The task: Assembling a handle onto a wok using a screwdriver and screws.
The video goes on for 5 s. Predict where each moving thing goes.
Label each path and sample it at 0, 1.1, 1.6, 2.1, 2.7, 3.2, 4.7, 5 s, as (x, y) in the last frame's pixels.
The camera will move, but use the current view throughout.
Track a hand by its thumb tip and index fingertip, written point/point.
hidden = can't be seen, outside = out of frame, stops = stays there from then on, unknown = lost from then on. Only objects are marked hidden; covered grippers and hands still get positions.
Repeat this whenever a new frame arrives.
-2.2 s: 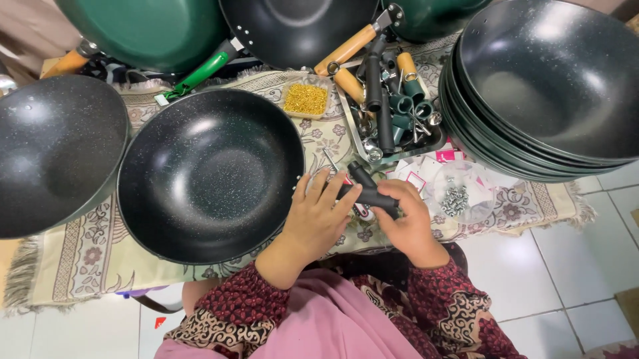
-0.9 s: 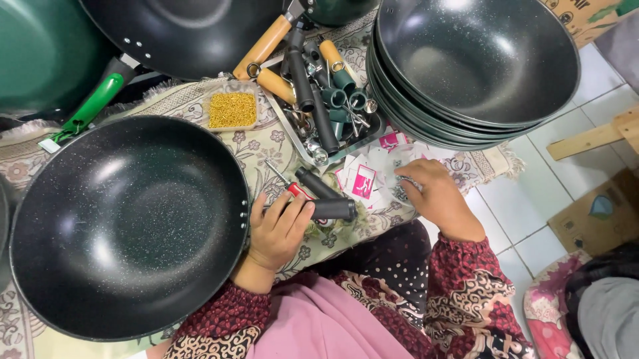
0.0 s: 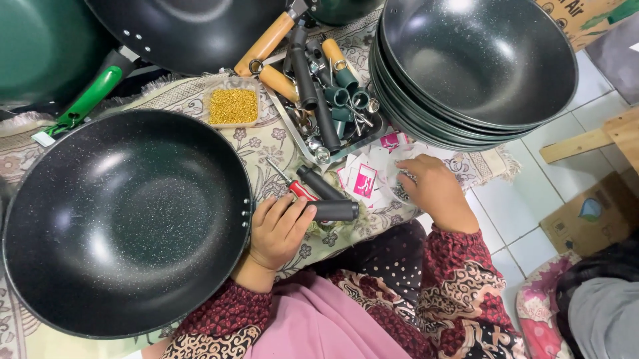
black wok handle grip: (318, 209) (311, 192) stops
left hand: (310, 215)/(315, 207) (318, 231)/(324, 223) (318, 223)/(323, 216) (330, 237)/(334, 226) (329, 229)/(332, 221) (326, 225)/(331, 216) (317, 221)/(326, 212) (319, 219)/(323, 216)
right hand: (402, 177)/(399, 168) (342, 196)/(339, 179) (390, 193)/(390, 182) (398, 203)/(396, 194) (374, 183)/(369, 174) (347, 214)/(345, 210) (320, 147)/(301, 137) (321, 141)/(305, 131)

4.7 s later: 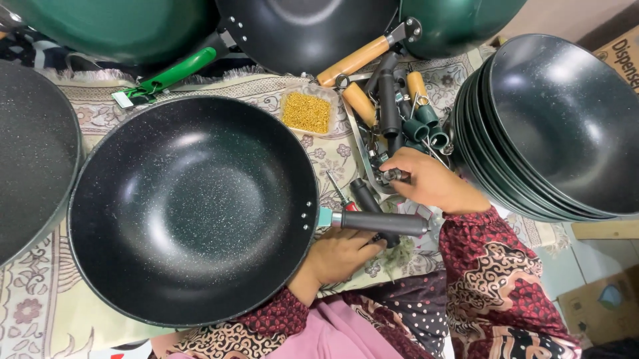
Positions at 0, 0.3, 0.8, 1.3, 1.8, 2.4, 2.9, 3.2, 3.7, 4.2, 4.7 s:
green end cap with ring bolt: hidden hidden hidden hidden hidden (436, 158) (502, 220) outside outside (432, 320) (485, 303)
left hand: (369, 252)/(381, 246) (371, 251)/(375, 248) (370, 251)/(378, 245) (366, 250)/(376, 242) (366, 249)/(383, 237) (365, 245)/(375, 234) (387, 300)/(393, 289) outside (429, 353)/outside (429, 306)/(431, 303) (415, 279)/(424, 258)
right hand: (394, 182)/(378, 167) (395, 176)/(384, 162) (387, 182)/(385, 166) (426, 147)/(428, 129) (419, 147)/(417, 127) (437, 150)/(438, 145) (493, 209)/(496, 206) outside outside/(464, 357) (422, 325)/(420, 296) (472, 302)/(474, 289)

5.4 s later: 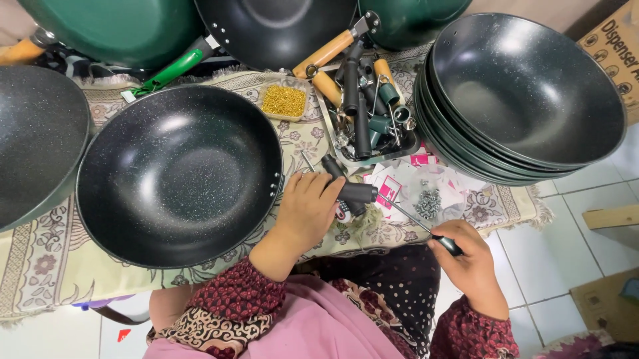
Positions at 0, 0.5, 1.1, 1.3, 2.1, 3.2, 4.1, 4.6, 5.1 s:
speckled dark green wok: (180, 177) (178, 172) (175, 172) (176, 172) (177, 170) (175, 178) (169, 174) (169, 172) (164, 171)
black wok handle grip: (339, 190) (336, 206) (333, 204) (332, 204) (334, 199) (342, 170) (333, 169) stops
green end cap with ring bolt: (448, 244) (419, 241) (388, 216) (385, 216) (386, 208) (395, 168) (391, 173) (387, 177) (384, 175)
left hand: (335, 199)/(342, 180) (343, 221)/(349, 211) (351, 257)/(358, 253) (346, 247)/(355, 244) (343, 231)/(353, 227) (372, 178)/(376, 156) (359, 161)/(365, 156) (370, 181)/(368, 162) (370, 181)/(367, 160)
right hand: (431, 243)/(429, 233) (403, 246)/(402, 223) (372, 226)/(389, 206) (367, 227)/(380, 207) (379, 220)/(385, 202) (393, 178)/(411, 147) (393, 176)/(406, 155) (397, 178)/(400, 159) (393, 188)/(404, 168)

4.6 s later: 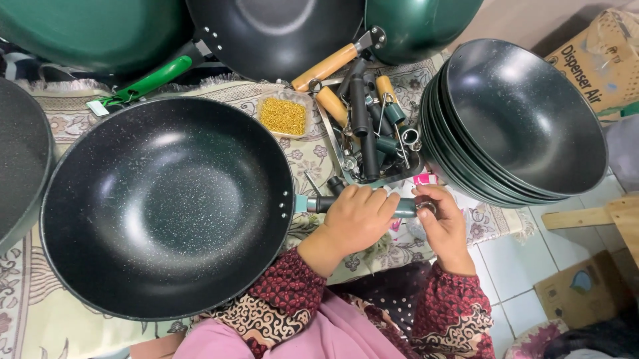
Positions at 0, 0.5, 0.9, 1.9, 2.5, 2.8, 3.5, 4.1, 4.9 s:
right hand: (420, 209)/(420, 188) (417, 220)/(430, 201) (425, 214)/(426, 209) (429, 205)/(432, 199) (427, 215)/(428, 206) (426, 205)/(429, 197) (428, 213)/(431, 206) (423, 218)/(435, 200) (428, 220)/(432, 208)

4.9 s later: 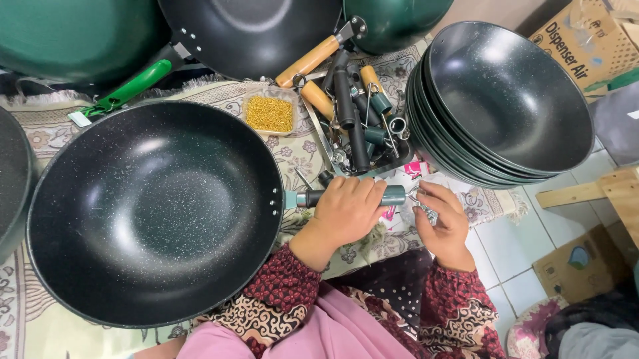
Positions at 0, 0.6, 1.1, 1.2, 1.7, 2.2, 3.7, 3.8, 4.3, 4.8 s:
right hand: (416, 207)/(419, 194) (418, 211)/(431, 188) (416, 192)/(419, 179) (411, 192)/(419, 175) (415, 202)/(418, 195) (407, 198)/(420, 184) (414, 197)/(413, 186) (413, 197)/(412, 184) (411, 203)/(421, 189) (411, 204)/(415, 190)

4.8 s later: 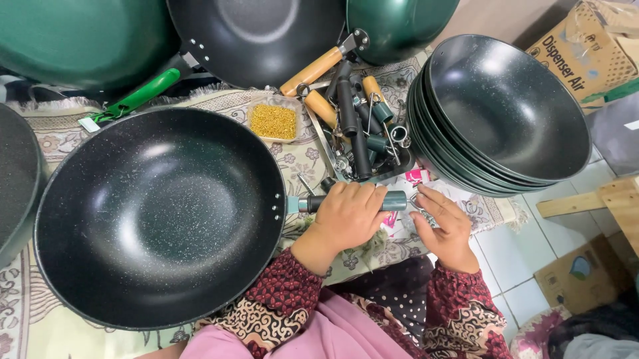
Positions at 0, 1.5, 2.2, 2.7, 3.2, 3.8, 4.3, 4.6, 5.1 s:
speckled dark green wok: (160, 218) (162, 216) (161, 218) (161, 216) (158, 218) (165, 219) (171, 222) stops
green end cap with ring bolt: (398, 200) (400, 201) (400, 202) (399, 205) (398, 207) (396, 208) (396, 211) (396, 214) (395, 209)
left hand: (390, 210)/(382, 187) (391, 211)/(384, 188) (391, 212)/(384, 189) (392, 214)/(385, 192) (391, 218)/(384, 193) (388, 217)/(382, 196) (390, 218)/(383, 199) (389, 220)/(383, 202) (385, 219)/(403, 201)
right hand: (412, 211)/(416, 197) (416, 210)/(424, 198) (423, 195)/(424, 182) (422, 208)/(425, 200) (418, 218)/(424, 207) (415, 215)/(429, 196) (414, 207)/(411, 200) (397, 222)/(403, 204) (395, 217)/(403, 194)

